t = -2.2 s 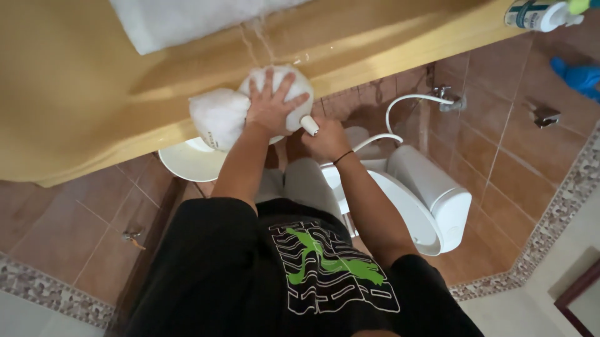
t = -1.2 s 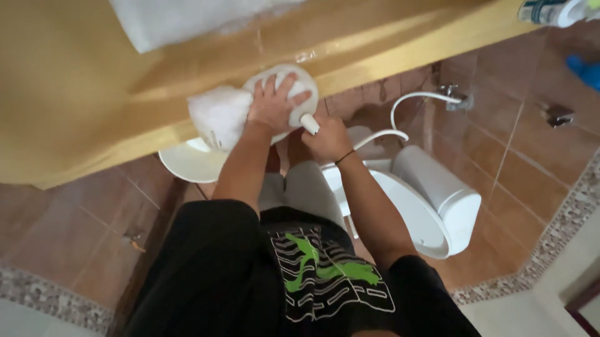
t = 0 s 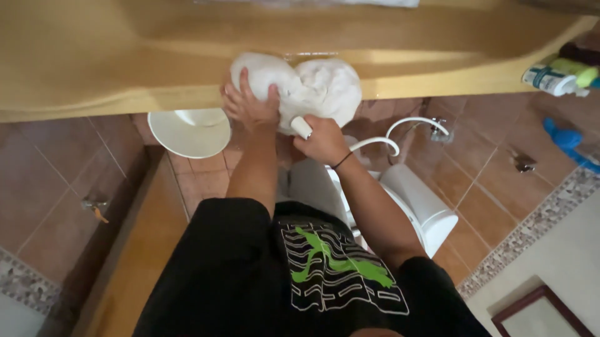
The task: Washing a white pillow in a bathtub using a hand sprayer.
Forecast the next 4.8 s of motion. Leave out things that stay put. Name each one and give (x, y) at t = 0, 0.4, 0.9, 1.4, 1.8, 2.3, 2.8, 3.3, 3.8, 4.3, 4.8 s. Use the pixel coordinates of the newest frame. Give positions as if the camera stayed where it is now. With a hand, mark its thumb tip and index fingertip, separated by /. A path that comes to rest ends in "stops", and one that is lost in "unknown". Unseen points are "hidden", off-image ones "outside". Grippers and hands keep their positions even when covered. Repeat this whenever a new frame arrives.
white hand sprayer with hose: (302, 127) (292, 123) (305, 114) (303, 111) (313, 121) (321, 127) (318, 134) (319, 136) (307, 139) (337, 136) (339, 133)
left hand: (276, 88)/(243, 71) (274, 89)/(244, 70) (291, 88)/(279, 58) (279, 62)/(263, 61) (278, 87)/(235, 64) (267, 84)/(259, 70) (295, 94)/(286, 57) (300, 100)/(298, 81) (302, 119)/(302, 75) (304, 140)/(320, 95) (297, 103)/(318, 88)
right hand: (297, 138)/(302, 131) (288, 134)/(295, 128) (298, 125)/(300, 116) (298, 123)/(304, 117) (309, 131)/(313, 125) (316, 136)/(323, 131) (314, 145)/(318, 139) (315, 147)/(318, 140) (304, 149)/(308, 140) (330, 146)/(335, 139) (330, 140)/(336, 134)

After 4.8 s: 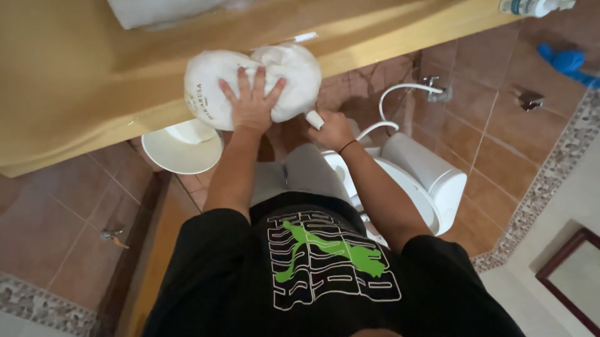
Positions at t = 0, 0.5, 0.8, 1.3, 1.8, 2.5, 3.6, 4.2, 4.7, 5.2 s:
small wet white pillow: (253, 84) (253, 75) (261, 59) (268, 61) (287, 70) (293, 67) (283, 69) (310, 81) (343, 60) (330, 70)
white hand sprayer with hose: (315, 119) (323, 117) (346, 114) (367, 115) (365, 120) (366, 116) (356, 66) (383, 68) (428, 47) (428, 52)
left hand: (269, 99)/(284, 79) (265, 94)/(271, 59) (260, 65)/(253, 35) (256, 93)/(233, 70) (276, 119)/(267, 94) (263, 69)/(261, 72) (296, 94)/(294, 98) (317, 99)/(311, 107) (284, 67)/(259, 57) (272, 115)/(257, 115)
right hand: (308, 127)/(313, 120) (318, 126)/(321, 121) (337, 123)/(339, 117) (358, 122)/(361, 116) (354, 126)/(358, 120) (356, 121)/(359, 117) (340, 76)/(345, 61) (359, 80)/(369, 66) (404, 53)/(418, 47) (404, 53)/(419, 49)

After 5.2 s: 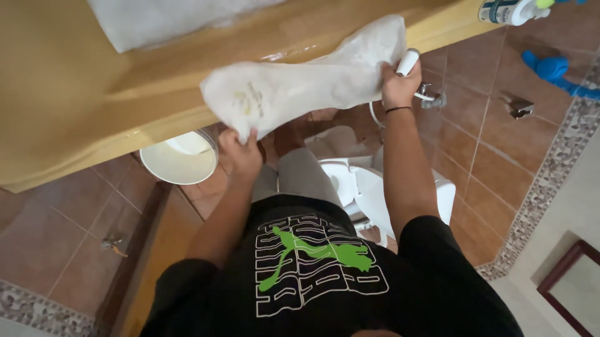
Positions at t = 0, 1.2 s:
white hand sprayer with hose: (407, 62) (277, 132)
left hand: (253, 128)/(238, 129) (254, 111)/(219, 79)
right hand: (383, 63)/(398, 58) (277, 143)/(278, 134)

